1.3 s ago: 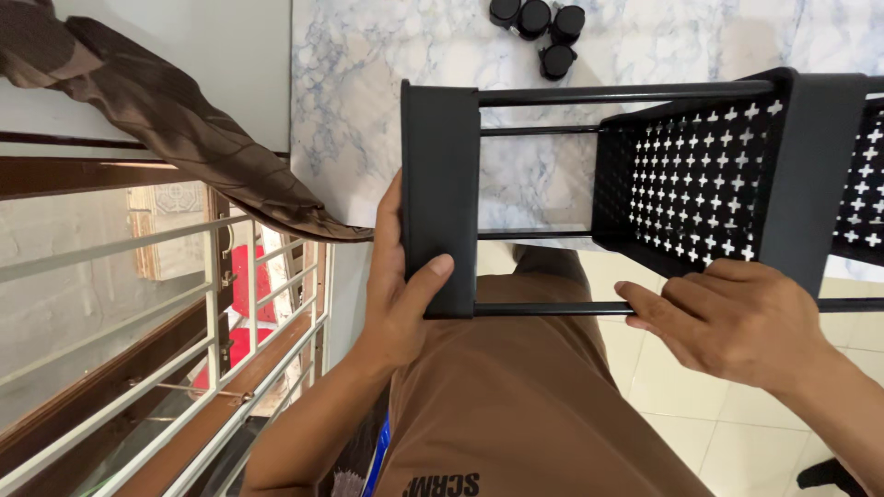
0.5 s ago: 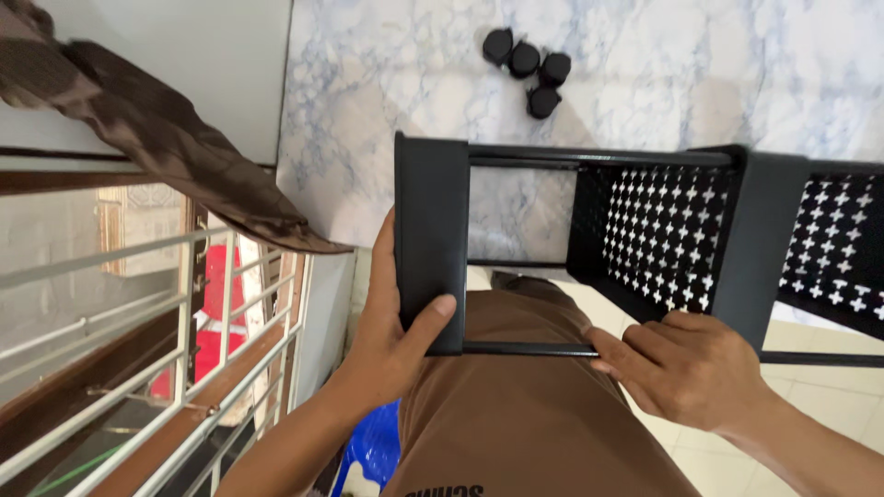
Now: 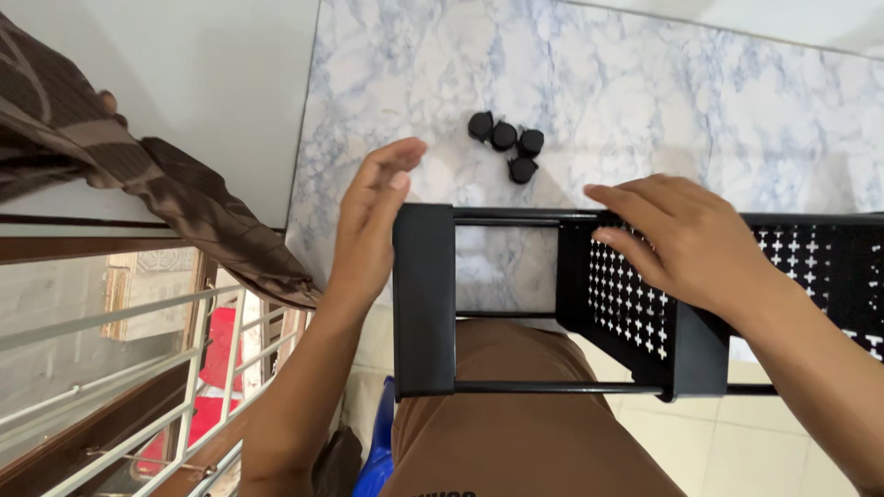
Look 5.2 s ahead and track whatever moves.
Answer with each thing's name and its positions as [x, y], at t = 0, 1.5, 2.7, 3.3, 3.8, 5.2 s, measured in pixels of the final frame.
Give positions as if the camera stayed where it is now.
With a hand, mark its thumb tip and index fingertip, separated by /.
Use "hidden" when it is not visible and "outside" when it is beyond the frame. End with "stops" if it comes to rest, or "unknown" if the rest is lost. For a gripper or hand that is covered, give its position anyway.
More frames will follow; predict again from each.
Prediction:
black tiered basket rack: [649, 297] [622, 266] [612, 309] [629, 289] [634, 299] [650, 299]
left hand: [402, 181]/[414, 146] [415, 155]/[424, 129] [413, 362]/[374, 257] [413, 302]/[355, 226] [441, 213]/[420, 180] [404, 189]/[407, 208]
right hand: [601, 240]/[600, 200] [572, 228]/[575, 215] [588, 415]/[590, 388] [599, 397]/[594, 356] [509, 229]/[502, 190] [591, 241]/[586, 221]

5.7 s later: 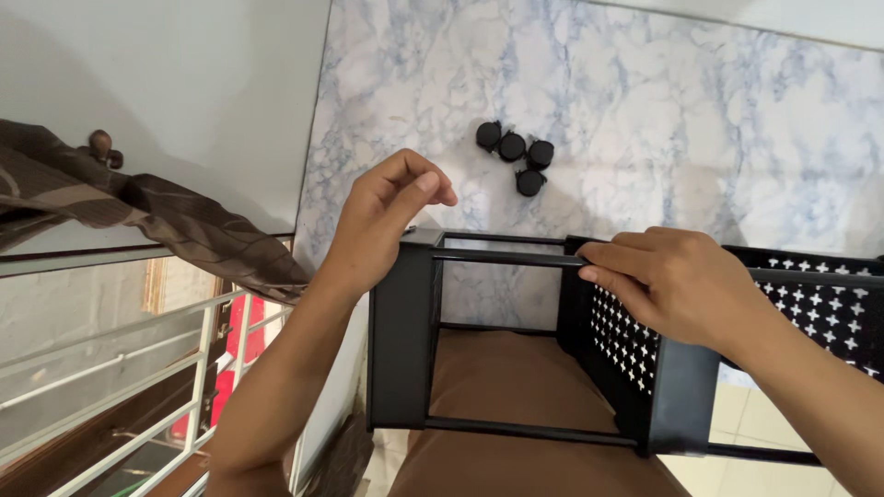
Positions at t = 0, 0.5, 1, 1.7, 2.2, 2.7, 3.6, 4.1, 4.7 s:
black tiered basket rack: [646, 345] [634, 321] [635, 346] [623, 371] [633, 358] [615, 367] [625, 368] [625, 369] [638, 357]
left hand: [429, 175]/[441, 188] [436, 184]/[451, 184] [415, 182]/[428, 165] [402, 394]/[372, 331] [364, 401]/[336, 331] [400, 381]/[361, 295] [399, 357]/[356, 284] [382, 279]/[346, 217] [440, 186]/[448, 155]
right hand: [589, 278]/[590, 255] [583, 273]/[584, 245] [584, 279]/[589, 260] [577, 287]/[579, 259] [592, 474]/[585, 434] [585, 464]/[583, 437] [576, 482]/[575, 427] [586, 311]/[580, 266] [574, 259]/[573, 247]

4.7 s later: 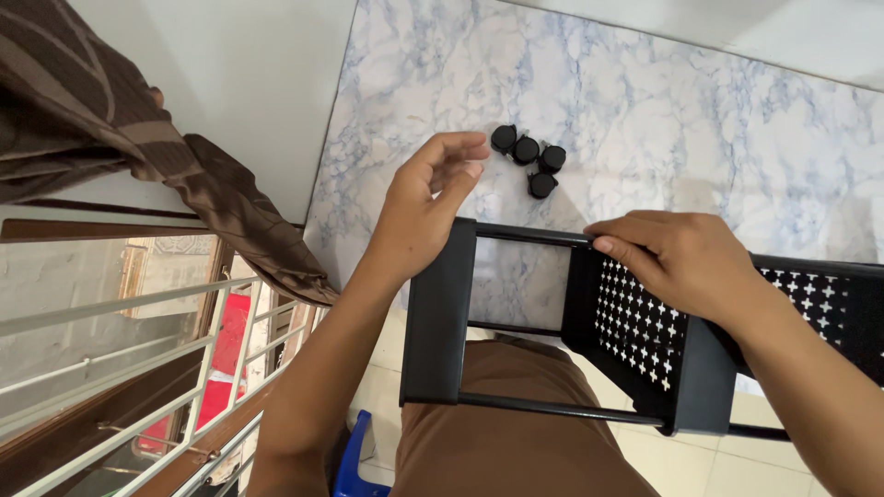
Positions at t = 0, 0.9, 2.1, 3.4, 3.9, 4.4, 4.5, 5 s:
black tiered basket rack: [660, 338] [661, 328] [668, 365] [637, 378] [643, 389] [635, 366] [638, 366] [646, 365]
left hand: [473, 167]/[482, 139] [479, 179]/[488, 147] [464, 216]/[476, 187] [421, 291]/[412, 249] [422, 354]/[401, 316] [399, 357]/[383, 329] [400, 353]/[385, 326] [395, 352]/[379, 319]
right hand: [598, 245]/[595, 236] [593, 244]/[595, 235] [591, 303]/[602, 276] [581, 365]/[588, 324] [680, 332]/[710, 304] [666, 281]/[695, 284] [664, 271]/[691, 275] [643, 249]/[675, 258]

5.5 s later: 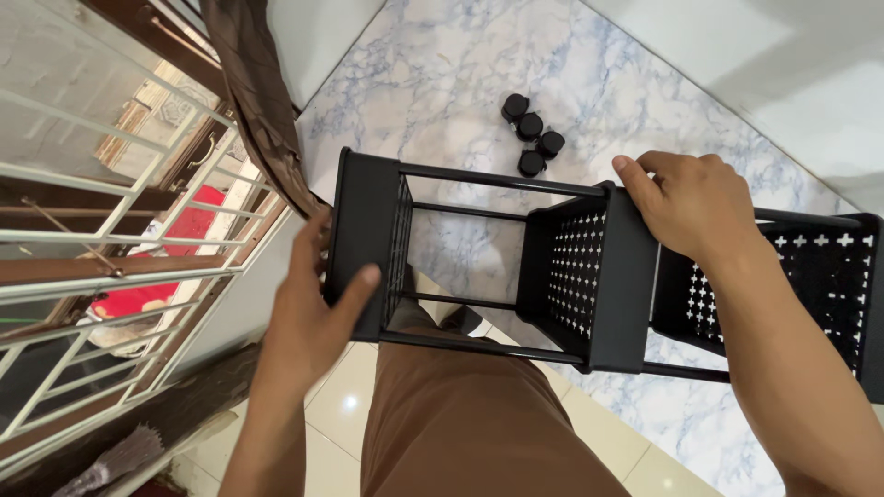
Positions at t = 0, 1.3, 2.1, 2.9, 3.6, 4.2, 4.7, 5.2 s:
black tiered basket rack: [597, 276] [603, 280] [622, 284] [625, 239] [613, 213] [626, 234] [615, 252] [590, 282]
left hand: [375, 271]/[324, 208] [350, 294]/[330, 230] [402, 277]/[363, 217] [422, 92]/[431, 62] [438, 117]/[456, 99] [424, 248]/[370, 184] [400, 298]/[368, 236] [386, 296]/[357, 225]
right hand: [622, 162]/[638, 175] [513, 356]/[529, 331] [579, 288]/[577, 239] [567, 186]/[571, 174] [561, 189]/[565, 172] [560, 180]/[566, 157] [596, 374]/[597, 317] [556, 381]/[562, 356]

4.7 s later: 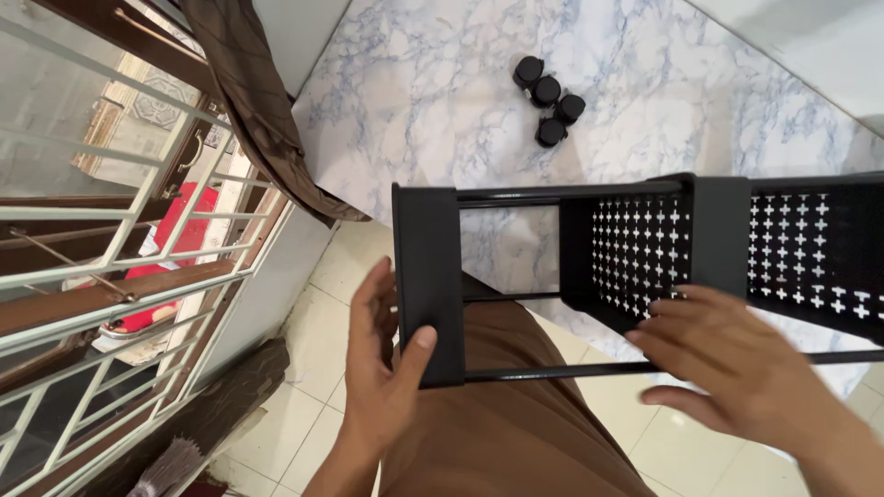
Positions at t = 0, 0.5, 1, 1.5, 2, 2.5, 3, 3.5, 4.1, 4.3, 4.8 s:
black tiered basket rack: [663, 262] [637, 296] [639, 290] [673, 312] [700, 288] [732, 277] [778, 263] [748, 249] [744, 229] [748, 232] [729, 257]
left hand: [428, 327]/[385, 261] [413, 329]/[373, 252] [418, 333]/[376, 253] [422, 284]/[411, 238] [422, 232]/[416, 193] [479, 177]/[452, 94] [562, 26]/outside [568, 40]/[590, 15] [567, 67]/[591, 44] [541, 64]/[542, 17] [509, 148]/[486, 101]
right hand: [645, 391]/[642, 330] [598, 395]/[602, 369] [597, 394]/[603, 369] [589, 398]/[598, 373] [592, 367]/[607, 347] [622, 378]/[641, 328] [693, 189]/[701, 135] [676, 181]/[677, 172] [671, 177]/[674, 168] [671, 187]/[678, 171] [673, 213]/[681, 196]

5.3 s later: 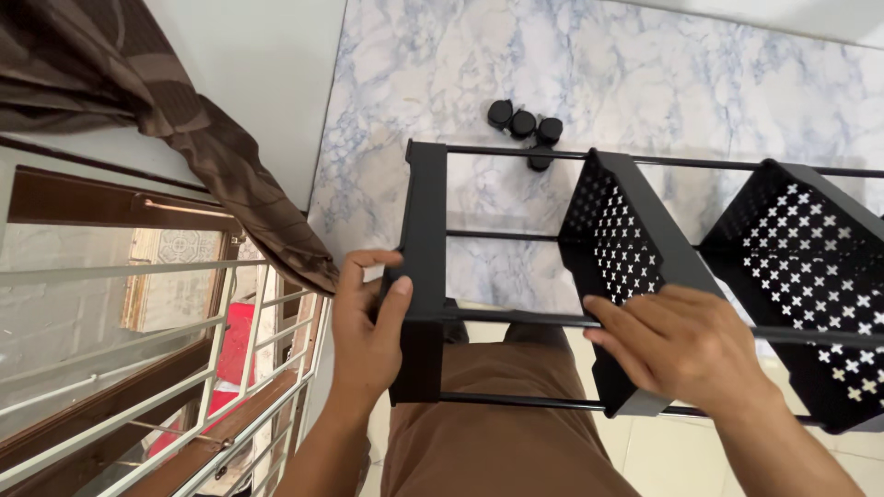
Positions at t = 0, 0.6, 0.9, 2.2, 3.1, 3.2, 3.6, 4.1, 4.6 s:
black tiered basket rack: [633, 276] [611, 304] [611, 301] [655, 202] [632, 228] [632, 237] [627, 246] [629, 265] [618, 257]
left hand: [404, 281]/[396, 259] [386, 346]/[382, 317] [383, 356]/[374, 320] [406, 322]/[402, 311] [351, 325]/[299, 257] [359, 302]/[311, 248] [354, 284]/[326, 232] [365, 279]/[331, 200] [385, 308]/[375, 237]
right hand: [587, 329]/[593, 299] [594, 331]/[609, 274] [612, 262]/[630, 232] [627, 284]/[696, 276] [597, 301]/[661, 287] [598, 316]/[675, 302] [574, 369]/[597, 343] [553, 364]/[550, 337] [556, 373]/[551, 340]

